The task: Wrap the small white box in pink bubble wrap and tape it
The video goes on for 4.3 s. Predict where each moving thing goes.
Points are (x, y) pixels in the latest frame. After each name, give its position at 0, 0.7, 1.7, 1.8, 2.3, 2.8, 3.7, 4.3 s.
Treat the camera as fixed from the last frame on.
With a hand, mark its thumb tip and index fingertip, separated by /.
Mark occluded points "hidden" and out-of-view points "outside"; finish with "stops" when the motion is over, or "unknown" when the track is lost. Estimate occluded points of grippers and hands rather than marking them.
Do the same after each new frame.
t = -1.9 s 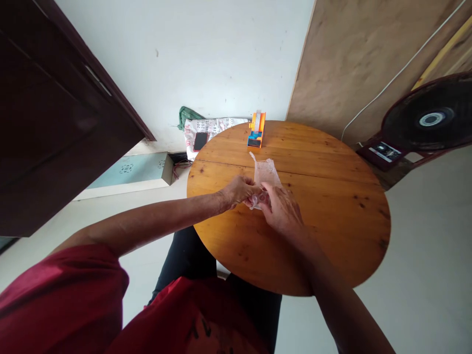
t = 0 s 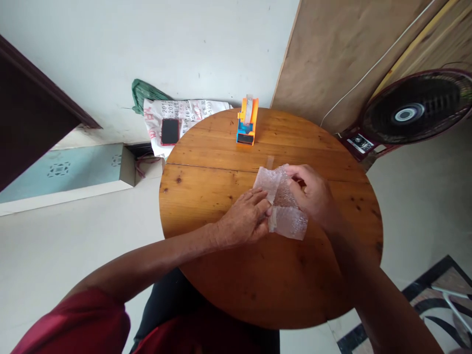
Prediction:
pink bubble wrap with small white box inside: (280, 202) (275, 201) (267, 198) (267, 198) (265, 197) stops
left hand: (262, 221)/(268, 217) (263, 220)/(267, 217) (266, 221)/(267, 215) (266, 221)/(268, 214) (266, 221)/(269, 209) (257, 224)/(269, 214) (265, 201)/(263, 206) (264, 202)/(263, 200)
right hand: (289, 180)/(280, 170) (294, 228)/(294, 215) (277, 211)/(277, 213) (276, 211)/(274, 213) (269, 215)/(268, 206) (271, 225)/(263, 201) (270, 224)/(270, 184) (270, 222)/(268, 220)

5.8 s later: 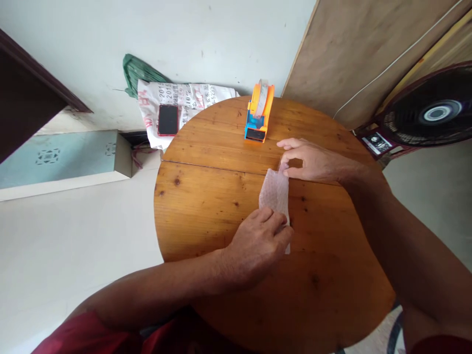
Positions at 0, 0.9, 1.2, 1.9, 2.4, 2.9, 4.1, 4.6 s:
pink bubble wrap with small white box inside: (275, 205) (276, 202) (277, 203) (276, 203) (280, 201) (281, 201) (278, 202) (286, 213)
left hand: (282, 239)/(285, 237) (279, 232)/(286, 229) (280, 231)/(286, 228) (279, 231)/(286, 229) (278, 232)/(285, 229) (278, 233)/(286, 230) (279, 233)/(282, 230) (275, 232)/(273, 215)
right hand: (286, 172)/(285, 174) (291, 182)/(294, 186) (277, 182)/(287, 190) (274, 180)/(285, 189) (284, 180)/(292, 183) (286, 184)/(286, 180) (283, 179)/(283, 178) (300, 203)/(295, 200)

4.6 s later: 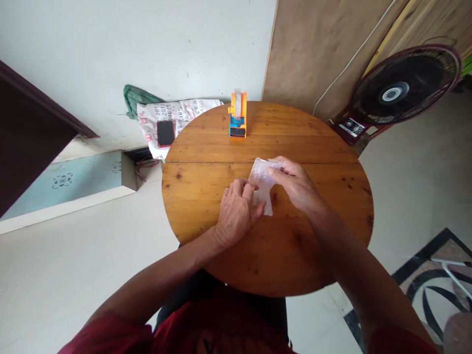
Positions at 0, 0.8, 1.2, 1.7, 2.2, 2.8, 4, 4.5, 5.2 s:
pink bubble wrap with small white box inside: (263, 183) (266, 200) (262, 208) (259, 213) (256, 213) (257, 211) (266, 187) (262, 188) (261, 188)
left hand: (260, 202)/(257, 188) (258, 201)/(257, 188) (259, 201)/(257, 194) (244, 218)/(258, 194) (247, 210)/(258, 195) (248, 211)/(259, 197) (264, 177)/(266, 183) stops
right hand: (267, 169)/(267, 170) (270, 198)/(269, 199) (265, 212)/(259, 210) (266, 216)/(257, 215) (261, 220)/(252, 215) (260, 223)/(255, 213) (267, 199)/(279, 167) (262, 200)/(266, 181) (263, 202)/(261, 186)

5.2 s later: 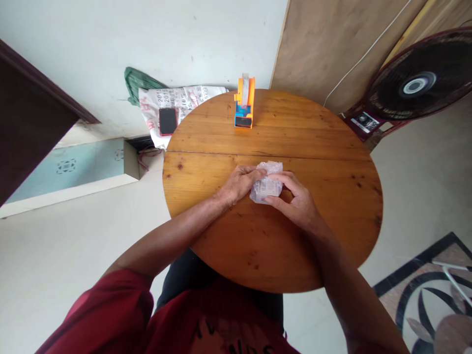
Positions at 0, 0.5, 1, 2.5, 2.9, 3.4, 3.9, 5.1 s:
pink bubble wrap with small white box inside: (266, 183) (263, 186) (265, 185) (266, 182) (266, 182) (269, 189) (271, 195) (266, 192)
left hand: (271, 172)/(270, 180) (267, 173)/(270, 177) (267, 168)/(273, 174) (276, 186)/(277, 173) (275, 184)/(276, 173) (279, 196)/(280, 184) (282, 204)/(280, 194) (273, 187)/(272, 178)
right hand: (267, 197)/(266, 180) (264, 194)/(262, 182) (270, 186)/(267, 177) (273, 188)/(272, 177) (274, 187)/(275, 175) (282, 184)/(284, 170) (287, 183)/(281, 185) (279, 190)/(269, 186)

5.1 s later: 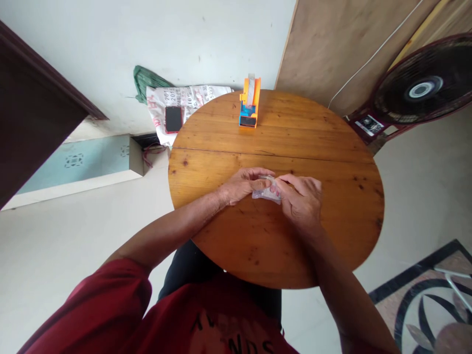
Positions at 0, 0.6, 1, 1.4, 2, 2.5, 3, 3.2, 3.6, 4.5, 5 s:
pink bubble wrap with small white box inside: (268, 190) (266, 189) (263, 188) (268, 180) (270, 184) (270, 182) (270, 184) (273, 187) (276, 190) (269, 187) (271, 187)
left hand: (275, 185)/(274, 177) (275, 181)/(275, 178) (273, 179)/(272, 175) (269, 173)/(269, 167) (272, 179)/(275, 171) (272, 176)/(274, 170) (276, 181)/(276, 174) (278, 185)/(278, 178) (281, 189)/(279, 181) (274, 179)/(274, 174) (274, 179)/(276, 174)
right hand: (281, 188)/(271, 184) (277, 187)/(270, 183) (275, 190)/(267, 180) (285, 192)/(285, 176) (272, 198)/(291, 167) (274, 196)/(287, 169) (282, 187)/(281, 181) (287, 186)/(285, 185) (291, 187)/(286, 186) (282, 196)/(271, 190) (270, 199)/(287, 166)

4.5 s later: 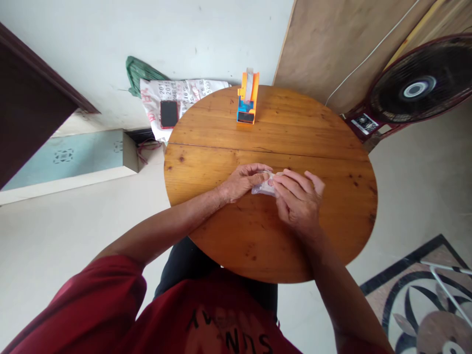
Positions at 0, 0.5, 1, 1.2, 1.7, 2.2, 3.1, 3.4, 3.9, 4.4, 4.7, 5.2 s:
left hand: (272, 175)/(271, 171) (272, 175)/(273, 171) (264, 171)/(266, 169) (268, 175)/(269, 175) (273, 188)/(272, 184) (271, 182)/(270, 182) (269, 187)/(267, 189) (271, 187)/(268, 190) (266, 178)/(273, 169) (264, 191)/(273, 185) (261, 188)/(271, 182) (259, 178)/(268, 172)
right hand: (279, 193)/(268, 187) (267, 196)/(285, 162) (267, 194)/(273, 170) stops

